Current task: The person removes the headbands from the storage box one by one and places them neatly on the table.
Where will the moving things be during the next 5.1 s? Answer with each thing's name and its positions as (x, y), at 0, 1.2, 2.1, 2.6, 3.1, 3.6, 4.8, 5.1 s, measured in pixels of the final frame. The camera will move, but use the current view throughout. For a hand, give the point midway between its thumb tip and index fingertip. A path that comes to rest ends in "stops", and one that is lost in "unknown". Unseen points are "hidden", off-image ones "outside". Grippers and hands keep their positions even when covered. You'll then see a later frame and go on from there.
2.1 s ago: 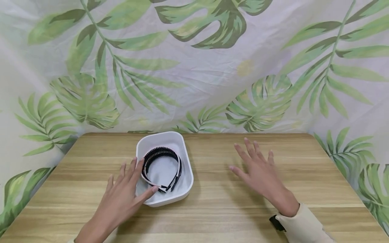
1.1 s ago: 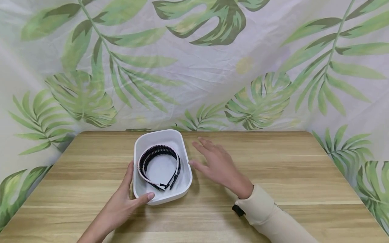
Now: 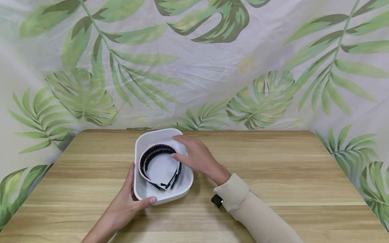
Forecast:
pale pink toothed headband: (159, 143) (159, 143) (159, 143) (159, 143) (159, 143) (159, 143) (169, 131) (178, 128)
right hand: (165, 146) (159, 144) (157, 144) (157, 145) (158, 144) (158, 143) (170, 133) (179, 130)

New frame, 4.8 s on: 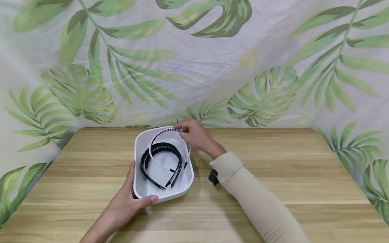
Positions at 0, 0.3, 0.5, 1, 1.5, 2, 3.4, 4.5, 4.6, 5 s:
pale pink toothed headband: (169, 129) (178, 125) (184, 123) (197, 120) (205, 119) (208, 119) (210, 126) stops
right hand: (170, 131) (179, 128) (185, 126) (197, 123) (206, 122) (210, 122) (212, 129) stops

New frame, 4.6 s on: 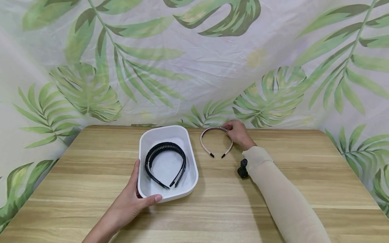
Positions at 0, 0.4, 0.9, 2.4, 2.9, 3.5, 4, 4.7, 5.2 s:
right hand: (217, 130) (218, 129) (217, 127) (186, 131) (173, 138) (166, 143) (163, 143) stops

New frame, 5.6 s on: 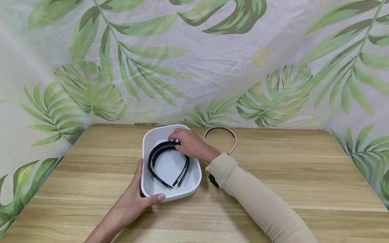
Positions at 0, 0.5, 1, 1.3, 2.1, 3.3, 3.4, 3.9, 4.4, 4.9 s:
thin black toothed headband: (168, 142) (169, 141) (169, 141) (170, 140) (172, 138) (180, 132) (182, 131) (194, 129) (208, 129) (218, 135)
right hand: (165, 143) (165, 143) (166, 141) (166, 140) (168, 139) (179, 133) (181, 132) (193, 130) (208, 131) (218, 137)

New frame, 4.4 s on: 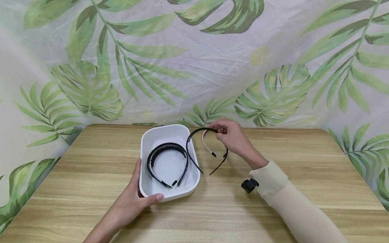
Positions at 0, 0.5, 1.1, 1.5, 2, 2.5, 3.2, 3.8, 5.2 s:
thin black toothed headband: (207, 129) (216, 135) (219, 144) (220, 149) (221, 154) (222, 156) stops
right hand: (206, 131) (216, 137) (220, 147) (220, 151) (220, 156) (220, 158) stops

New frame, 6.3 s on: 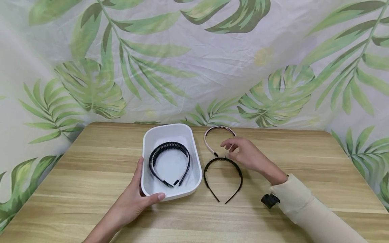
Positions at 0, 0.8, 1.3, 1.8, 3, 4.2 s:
right hand: (217, 150) (199, 146) (189, 144) (178, 142) (166, 141) (164, 140)

